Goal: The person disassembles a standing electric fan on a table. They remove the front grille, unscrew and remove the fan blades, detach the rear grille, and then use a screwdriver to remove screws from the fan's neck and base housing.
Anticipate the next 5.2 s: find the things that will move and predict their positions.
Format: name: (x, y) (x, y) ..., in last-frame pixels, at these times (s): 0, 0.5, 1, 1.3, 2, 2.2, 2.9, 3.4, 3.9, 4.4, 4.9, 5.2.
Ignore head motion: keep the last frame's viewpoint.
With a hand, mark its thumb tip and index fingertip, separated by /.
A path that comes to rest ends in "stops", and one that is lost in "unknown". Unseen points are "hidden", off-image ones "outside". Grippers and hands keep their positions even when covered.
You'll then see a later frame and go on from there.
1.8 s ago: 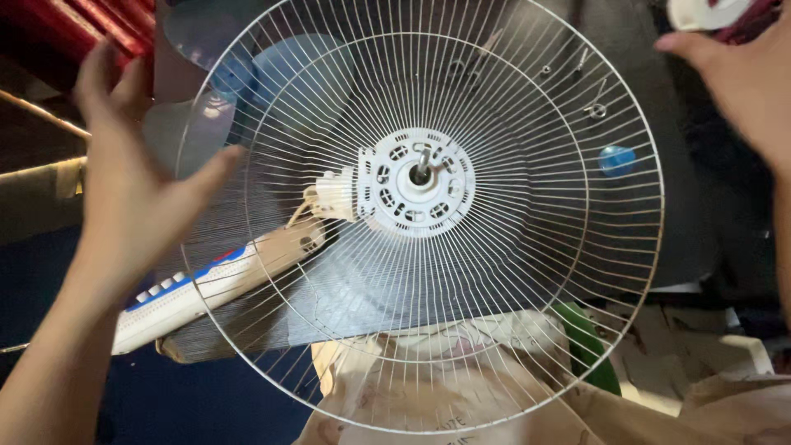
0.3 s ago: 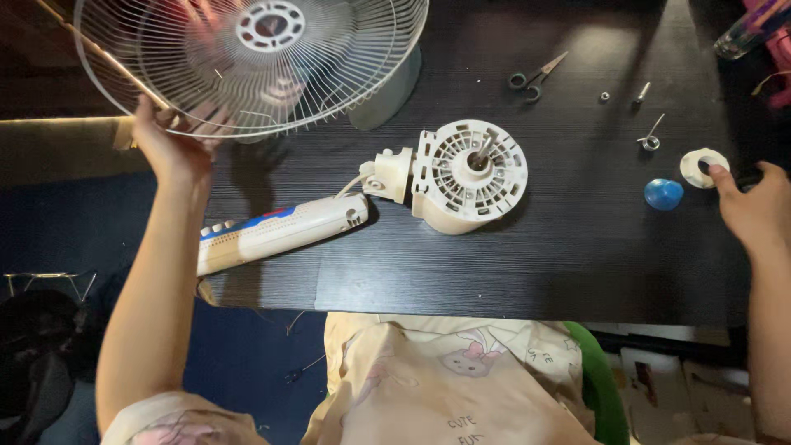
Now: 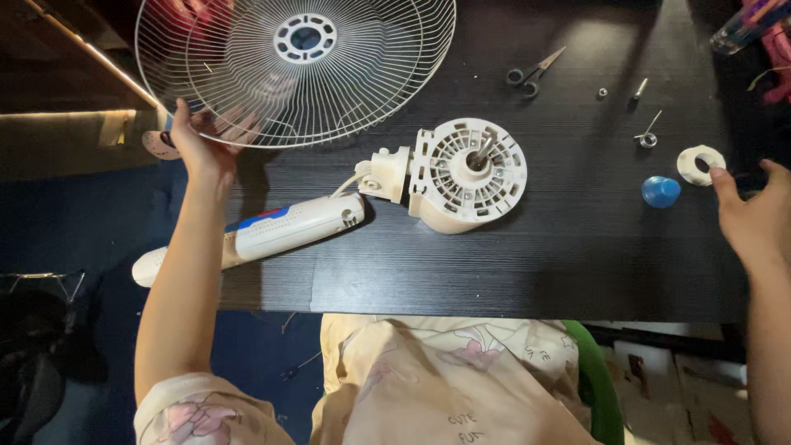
round wire fan grille: (300, 43) (306, 63) (302, 53) stops
long white fan neck housing: (262, 236) (262, 236) (246, 238) (283, 258) (415, 261) (430, 271) (448, 276) (449, 276) (449, 272) stops
white fan motor head: (463, 174) (463, 174) (463, 174) (463, 174) (478, 118) (475, 104) stops
black-handled screwdriver: hidden hidden hidden hidden hidden hidden (527, 238) (542, 232) (553, 254) (546, 249) (504, 230) (507, 224)
left hand: (175, 98)/(217, 99) (196, 114)/(214, 121) (321, 250)/(297, 188) (332, 262)/(323, 218) (423, 244)/(426, 225) (438, 239)/(445, 222) (465, 246)/(462, 220) (465, 253)/(460, 220) (465, 251)/(444, 196) (466, 250)/(455, 207) stops
right hand: (719, 180)/(771, 173) (686, 189)/(737, 171) (566, 233)/(601, 201) (483, 253)/(523, 209) (504, 161)/(518, 131) (600, 182)/(589, 191) (640, 289)/(580, 287) (609, 318)/(585, 284) (560, 266)/(620, 272) (547, 256)/(599, 264) (486, 231)/(511, 240) (492, 271)/(507, 240)

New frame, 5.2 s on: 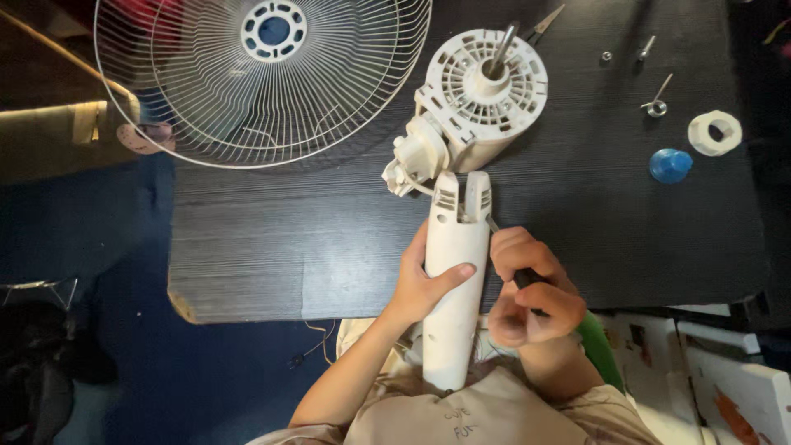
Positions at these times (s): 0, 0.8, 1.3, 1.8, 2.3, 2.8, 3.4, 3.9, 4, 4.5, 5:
black-handled screwdriver: (522, 274) (519, 269) (532, 279) (525, 271) (528, 263) (518, 262) (504, 262) (505, 260) (503, 260) (518, 258) (516, 256)
left hand: (471, 269)/(456, 218) (466, 265)/(410, 206) (509, 264)/(540, 221) (497, 257)/(514, 226) (498, 252)/(510, 222) (490, 249)/(488, 207) (471, 239)/(487, 218) (471, 231)/(466, 192) (470, 232)/(462, 190) (475, 232)/(400, 182) (476, 234)/(415, 186)
right hand: (506, 333)/(521, 292) (497, 313)/(564, 293) (524, 299)/(565, 292) (506, 307)/(541, 286) (508, 312)/(541, 295) (529, 288)/(537, 287) (515, 307)/(519, 306) (529, 298)/(538, 295) (530, 309)/(536, 297) (532, 281)/(555, 279) (556, 277)/(555, 275)

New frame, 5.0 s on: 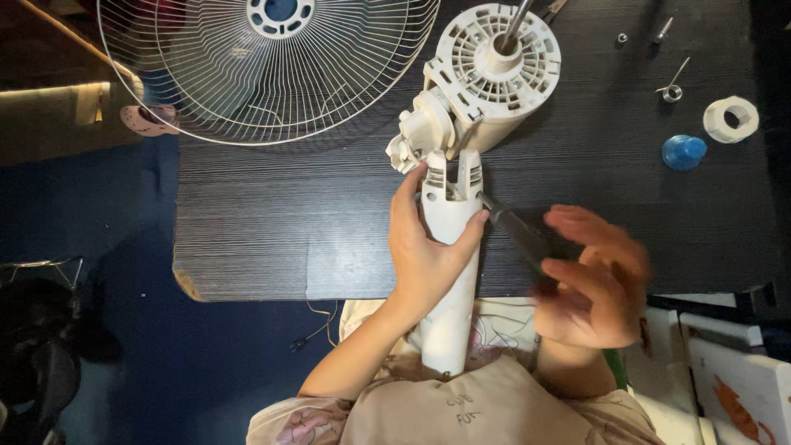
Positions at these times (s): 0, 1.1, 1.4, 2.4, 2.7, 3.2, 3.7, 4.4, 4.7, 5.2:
black-handled screwdriver: (522, 235) (519, 243) (522, 244) (493, 243) (483, 237) (461, 239) (450, 242) (456, 237) (454, 215) (471, 227)
left hand: (481, 215)/(420, 164) (481, 214)/(422, 163) (480, 213)/(421, 163) (493, 213)/(428, 160) (493, 215)/(430, 161) (495, 218)/(432, 163) (484, 214)/(433, 163) (462, 209)/(431, 160) (480, 210)/(429, 165) (488, 210)/(432, 161)
right hand: (562, 256)/(561, 255) (543, 274)/(558, 266) (509, 285)/(549, 272) (522, 266)/(545, 270) (511, 276)/(522, 270) (461, 254)/(483, 271) (445, 282)/(451, 276) (427, 287)/(445, 271) (455, 255)/(458, 254) (458, 255)/(494, 243)

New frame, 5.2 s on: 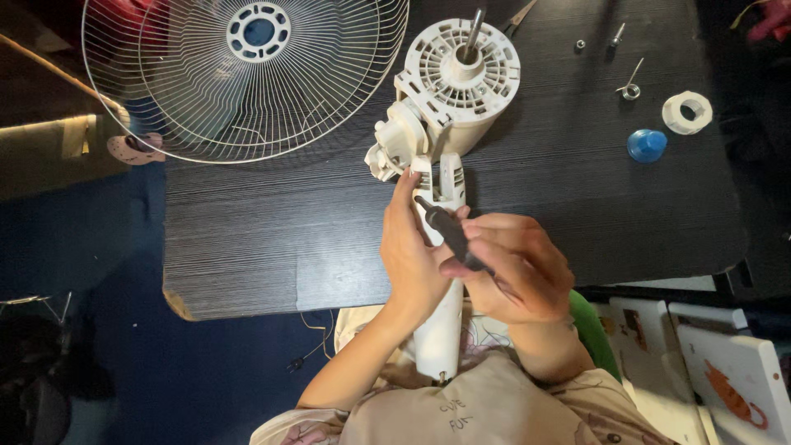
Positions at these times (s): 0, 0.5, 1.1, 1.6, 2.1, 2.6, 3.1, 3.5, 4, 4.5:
black-handled screwdriver: (450, 231) (446, 237) (444, 240) (439, 241) (440, 241) (438, 244) (432, 233) (434, 229) (440, 254) (446, 241)
left hand: (469, 215)/(411, 171) (449, 215)/(413, 170) (468, 214)/(412, 174) (443, 221)/(412, 175) (448, 217)/(412, 175) (448, 217)/(413, 174) (451, 218)/(410, 178) (461, 225)/(410, 182) (469, 225)/(392, 184) (471, 225)/(397, 182)
right hand: (440, 259)/(471, 245) (421, 287)/(441, 266) (428, 278)/(474, 264) (417, 292)/(438, 274) (427, 289)/(439, 279) (427, 286)/(431, 285) (444, 278)/(448, 276) (455, 268)/(467, 269) (453, 314)/(469, 283) (470, 309)/(482, 293)

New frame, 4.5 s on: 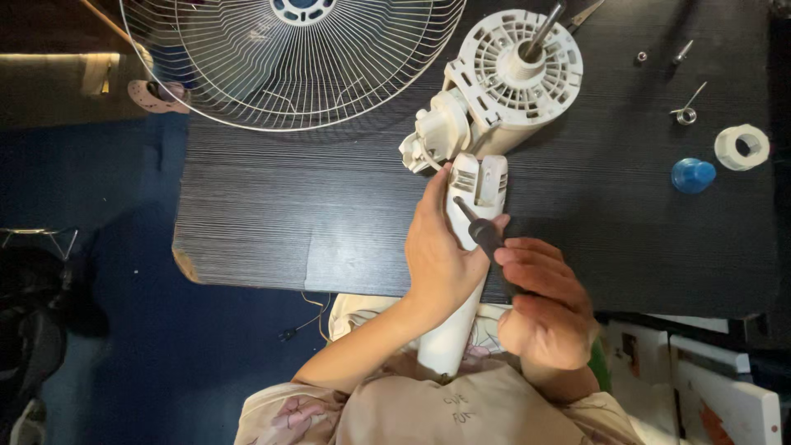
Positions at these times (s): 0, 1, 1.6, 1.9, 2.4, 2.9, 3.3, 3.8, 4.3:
long white fan neck housing: (462, 267) (469, 265) (483, 254) (489, 259) (491, 259) (472, 263) (452, 264) (457, 252) (428, 234)
black-handled screwdriver: (487, 236) (493, 255) (487, 224) (492, 229) (511, 244) (648, 303) (562, 183) (545, 167) (555, 172)
left hand: (507, 223)/(438, 169) (488, 215)/(468, 163) (498, 198)/(462, 152) (500, 202)/(463, 155) (502, 218)/(469, 175) (504, 224)/(451, 170) (484, 240)/(442, 194) (458, 251)/(469, 227) (458, 259)/(431, 190)
right hand: (504, 310)/(520, 296) (460, 288)/(491, 289) (463, 250)/(468, 240) (466, 254)/(470, 243) (479, 273)/(503, 258) (605, 292)/(658, 276) (570, 187)/(597, 198) (546, 184)/(576, 179) (516, 164)/(464, 155)

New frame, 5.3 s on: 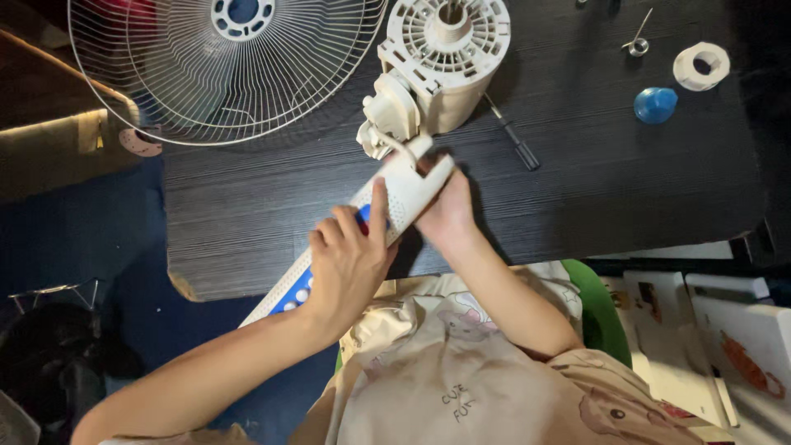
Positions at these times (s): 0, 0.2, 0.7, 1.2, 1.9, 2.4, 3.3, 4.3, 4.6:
long white fan neck housing: (358, 232) (357, 227) (373, 223) (375, 230) (355, 238) (385, 236) (403, 229) (359, 238) (358, 236)
small silver screw: hidden hidden (488, 156) (488, 156) (471, 159) (524, 111) (609, 35) stops
left hand: (394, 234)/(374, 178) (380, 221)/(373, 172) (409, 232)/(379, 165) (383, 240)/(364, 185) (330, 234)/(375, 215) (362, 233)/(397, 215) (383, 226)/(416, 209) (390, 250)/(367, 189) (382, 250)/(364, 191)
right hand: (436, 158)/(409, 148) (438, 158)/(409, 148) (458, 166)/(443, 148) (494, 164)/(490, 148) (477, 163)/(474, 156) (627, 61)/(631, 44) (640, 2)/outside (434, 161)/(410, 151) (444, 162)/(418, 151)

